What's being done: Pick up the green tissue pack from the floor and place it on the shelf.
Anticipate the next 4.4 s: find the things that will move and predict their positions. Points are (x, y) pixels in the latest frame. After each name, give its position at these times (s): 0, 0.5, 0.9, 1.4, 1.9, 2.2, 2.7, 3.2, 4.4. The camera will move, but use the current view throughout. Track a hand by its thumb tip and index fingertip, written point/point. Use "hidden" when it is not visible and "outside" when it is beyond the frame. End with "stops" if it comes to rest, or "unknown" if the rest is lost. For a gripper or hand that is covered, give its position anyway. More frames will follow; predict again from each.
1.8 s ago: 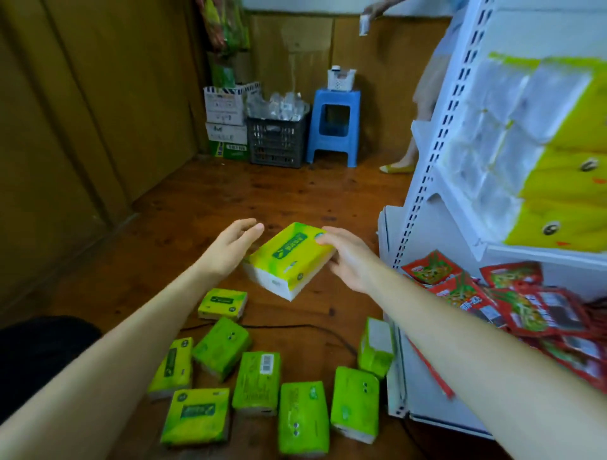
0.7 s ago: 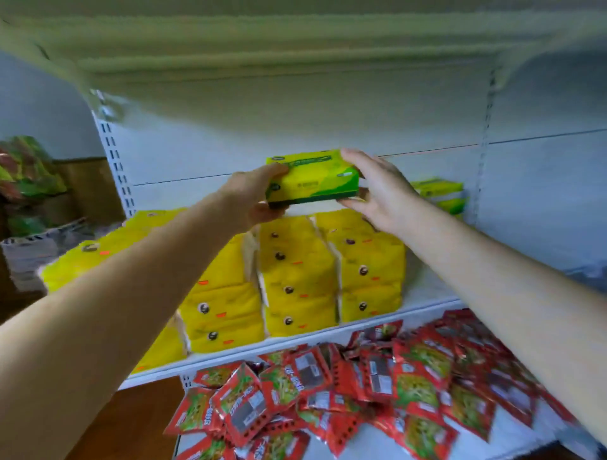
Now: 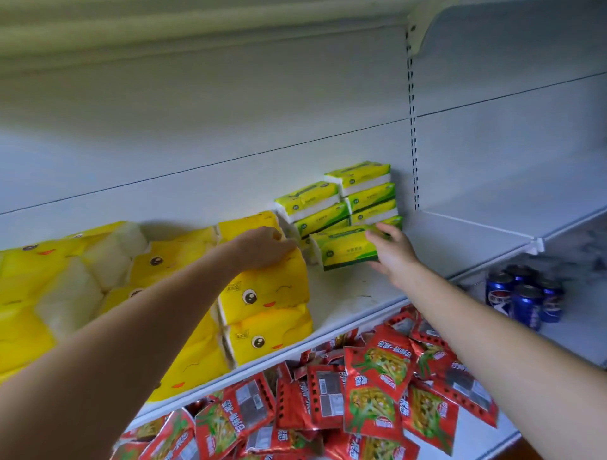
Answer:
yellow-green tissue pack: (345, 247) (341, 258) (339, 257) (350, 261) stops
left hand: (294, 236)/(282, 240) (295, 238)/(283, 240) (289, 228)/(275, 224) (214, 215)/(202, 205) outside outside outside outside outside
right hand: (367, 230)/(371, 223) (342, 269)/(350, 240) (342, 253)/(344, 222) (258, 214)/(250, 189) outside outside outside outside outside

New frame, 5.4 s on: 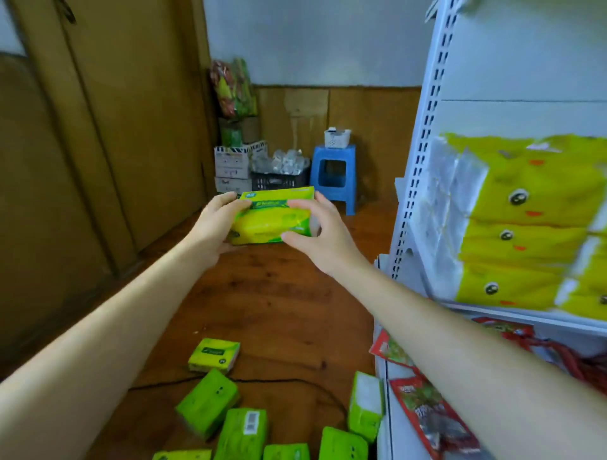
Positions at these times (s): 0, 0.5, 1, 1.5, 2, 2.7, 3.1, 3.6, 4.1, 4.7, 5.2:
yellow-green tissue pack: (272, 215) outside outside outside outside outside stops
yellow-green tissue pack: (182, 455) (182, 455) (182, 455) (182, 455) (182, 455) (182, 455) (182, 455) (182, 455) (182, 455) outside outside
left hand: (249, 197)/(245, 191) outside outside outside outside outside outside (305, 188)/(295, 166) (188, 403)/(180, 385) outside/(155, 456) outside/(137, 457)
right hand: (281, 230)/(283, 199) outside outside outside outside outside outside (386, 222)/(359, 184) (237, 451)/(230, 421) outside outside

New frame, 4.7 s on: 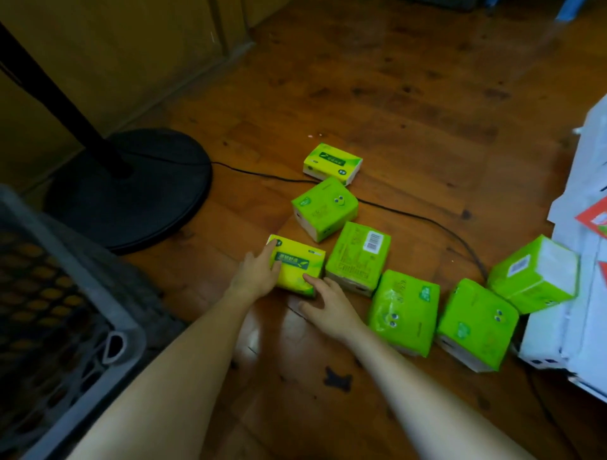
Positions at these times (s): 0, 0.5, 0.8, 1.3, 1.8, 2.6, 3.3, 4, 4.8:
yellow-green tissue pack: (294, 265) (286, 261) (330, 185) hidden hidden hidden hidden hidden hidden
left hand: (278, 262)/(271, 239) (263, 249)/(257, 232) (302, 170)/(297, 145) unknown
right hand: (289, 303)/(300, 274) (288, 297)/(301, 261) (335, 228)/(343, 184) unknown

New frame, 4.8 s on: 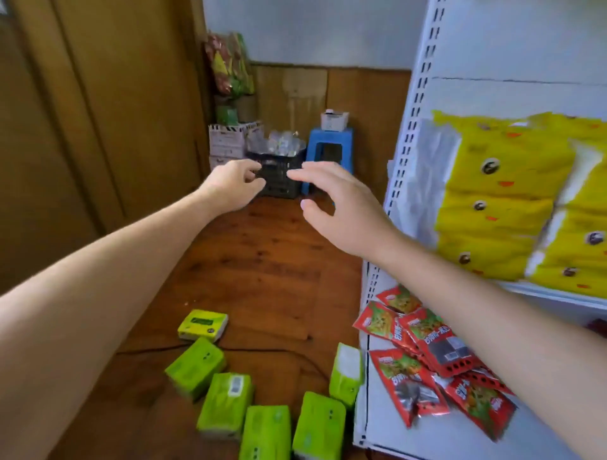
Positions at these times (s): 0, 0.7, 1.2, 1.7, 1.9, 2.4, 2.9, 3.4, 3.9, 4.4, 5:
yellow-green tissue pack: (203, 325) (203, 325) (204, 327) (218, 307) (237, 295) (248, 233) (444, 35) outside outside outside outside
left hand: (265, 176)/(261, 162) (182, 328)/(178, 319) (190, 332)/(186, 323) (213, 309)/(203, 291) (226, 290)/(211, 291) (233, 214)/(229, 204) (405, 10)/(387, 35) outside outside outside outside
right hand: (302, 196)/(283, 167) (226, 366)/(219, 348) (204, 342)/(209, 330) (223, 306)/(229, 301) (241, 292)/(261, 279) (258, 222)/(260, 217) (473, 11)/(482, 5) outside outside outside outside

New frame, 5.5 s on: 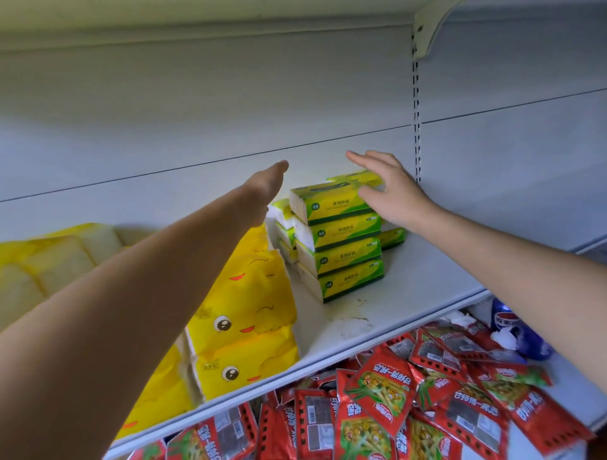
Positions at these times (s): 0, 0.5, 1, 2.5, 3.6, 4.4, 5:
left hand: (288, 165)/(274, 179) (124, 168)/(114, 149) outside outside unknown
right hand: (360, 185)/(346, 149) (167, 216)/(159, 179) unknown

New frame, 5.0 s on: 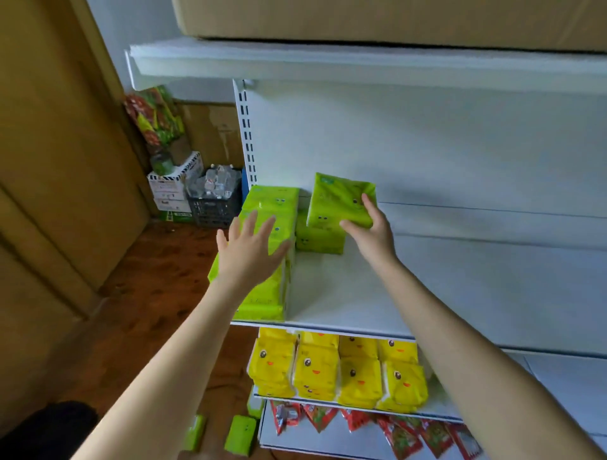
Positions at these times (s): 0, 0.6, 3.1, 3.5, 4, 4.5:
green tissue pack with cartoon eyes: (341, 202) (321, 205) hidden hidden hidden hidden
green tissue pack with cartoon eyes: (194, 433) hidden (185, 442) (166, 440) (119, 426) (80, 404)
left hand: (289, 240)/(272, 216) (283, 252)/(271, 228) (179, 443)/(181, 450) (147, 446)/(147, 448) (84, 436)/(92, 435) (21, 422)/(45, 413)
right hand: (341, 221)/(363, 194) (322, 223)/(341, 198) (187, 434)/(193, 426) (178, 421)/(184, 428) (133, 404)/(142, 395) (97, 389)/(103, 374)

